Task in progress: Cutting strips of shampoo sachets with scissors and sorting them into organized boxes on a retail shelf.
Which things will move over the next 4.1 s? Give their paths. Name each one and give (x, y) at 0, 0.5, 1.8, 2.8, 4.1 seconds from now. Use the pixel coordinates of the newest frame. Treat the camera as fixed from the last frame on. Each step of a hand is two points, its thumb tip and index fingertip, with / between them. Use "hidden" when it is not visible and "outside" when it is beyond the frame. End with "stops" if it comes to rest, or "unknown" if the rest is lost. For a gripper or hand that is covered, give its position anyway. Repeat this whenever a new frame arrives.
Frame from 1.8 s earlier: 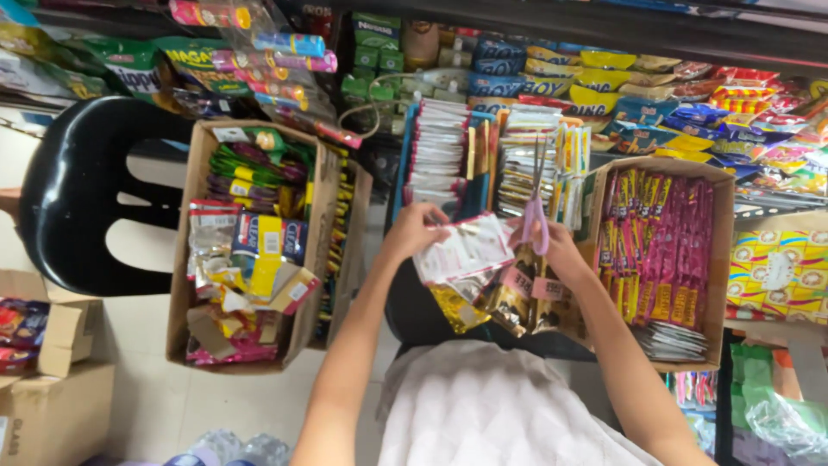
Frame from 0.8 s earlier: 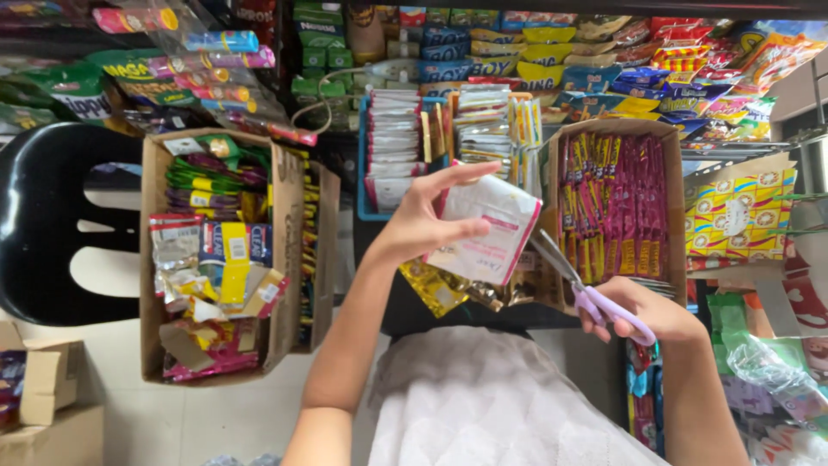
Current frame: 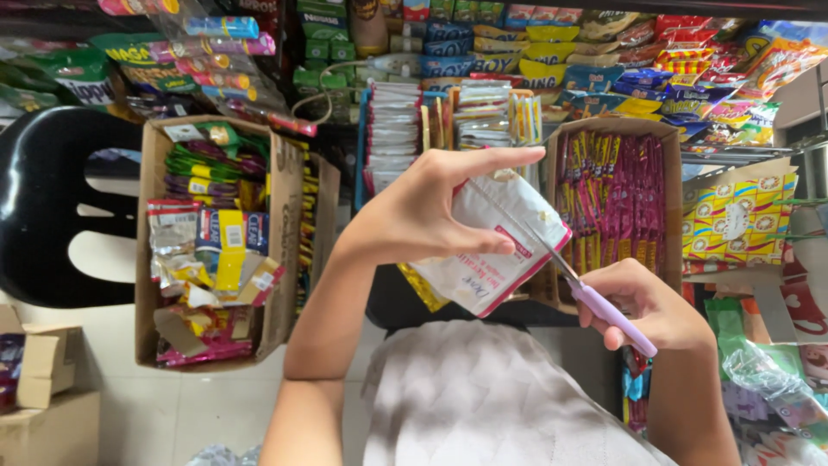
purple-handled scissors: (578, 285) (575, 283) (560, 280) (571, 294) (545, 276)
white and pink Dove sachet strip: (494, 245) (495, 242) (505, 256) (516, 267) (501, 289)
left hand: (507, 253)/(542, 149) (506, 252)/(545, 145) (511, 260)/(565, 163) (524, 263)/(553, 217) (515, 270)/(548, 228)
right hand: (622, 347)/(594, 324) (590, 331)/(602, 325) (573, 325)/(580, 321) (580, 330)/(545, 261) (556, 323)/(549, 307)

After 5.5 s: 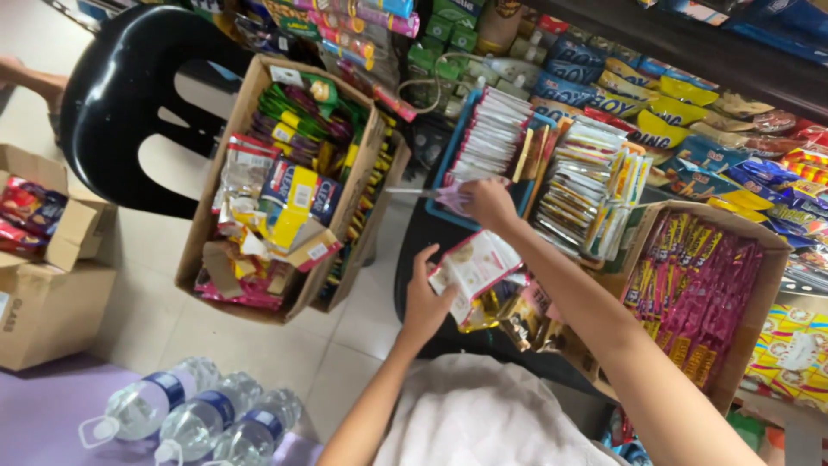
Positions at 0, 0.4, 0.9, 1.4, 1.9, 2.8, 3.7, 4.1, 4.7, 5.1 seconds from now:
purple-handled scissors: (437, 194) (493, 148) (493, 168) (530, 177) (526, 190) (563, 231) (767, 273) (758, 304) (651, 358) (660, 380)
white and pink Dove sachet strip: (476, 269) (475, 250) (481, 243) (481, 243) (481, 243) (481, 243) (626, 250) (639, 262) (656, 239) (663, 292)
single white and pink Dove sachet: (479, 183) (471, 192) (476, 197) (488, 198) (481, 202) (489, 200) hidden hidden hidden hidden
left hand: (455, 286)/(435, 247) (434, 247)/(444, 231) (471, 205)/(470, 176) (473, 188)/(474, 190) (467, 200)/(462, 154) (477, 207)/(464, 189) (537, 266)/(629, 250) (613, 275)/(621, 189) (617, 306)/(669, 212) (623, 345)/(719, 266)
right hand: (464, 204)/(461, 194) (490, 173)/(495, 166) (497, 188)/(502, 183) (515, 195)/(524, 192) (497, 195)/(506, 197) (557, 246)/(538, 239) (651, 285)/(684, 284) (733, 369)/(688, 309) (661, 436)/(633, 392) outside/(642, 412)

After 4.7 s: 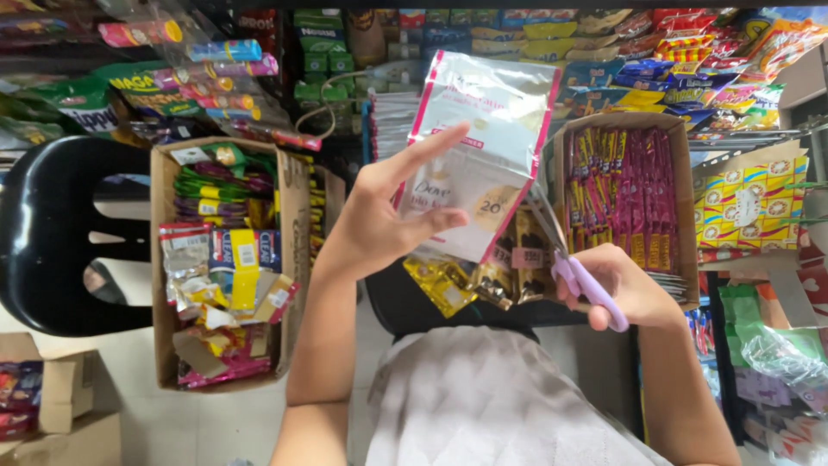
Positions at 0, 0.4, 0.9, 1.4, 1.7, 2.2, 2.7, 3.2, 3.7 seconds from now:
purple-handled scissors: (563, 259) (565, 272) (561, 273) stops
white and pink Dove sachet strip: (476, 155) (493, 194) (498, 196) (496, 193) (497, 192) (498, 191) (516, 208) (512, 210) (514, 221)
left hand: (468, 222)/(461, 129) (481, 251)/(498, 152) (477, 250)/(505, 160) (473, 250)/(502, 160) (474, 249)/(501, 158) (479, 248)/(501, 158) (467, 264)/(521, 167) (469, 266)/(521, 168) (476, 270)/(519, 187)
right hand: (590, 319)/(567, 295) (618, 342)/(572, 307) (606, 347)/(575, 314) (590, 333)/(580, 314) (579, 330)/(586, 313) (570, 322)/(585, 313) (576, 332)/(572, 318) (568, 330)/(577, 319) (573, 329)/(564, 315)

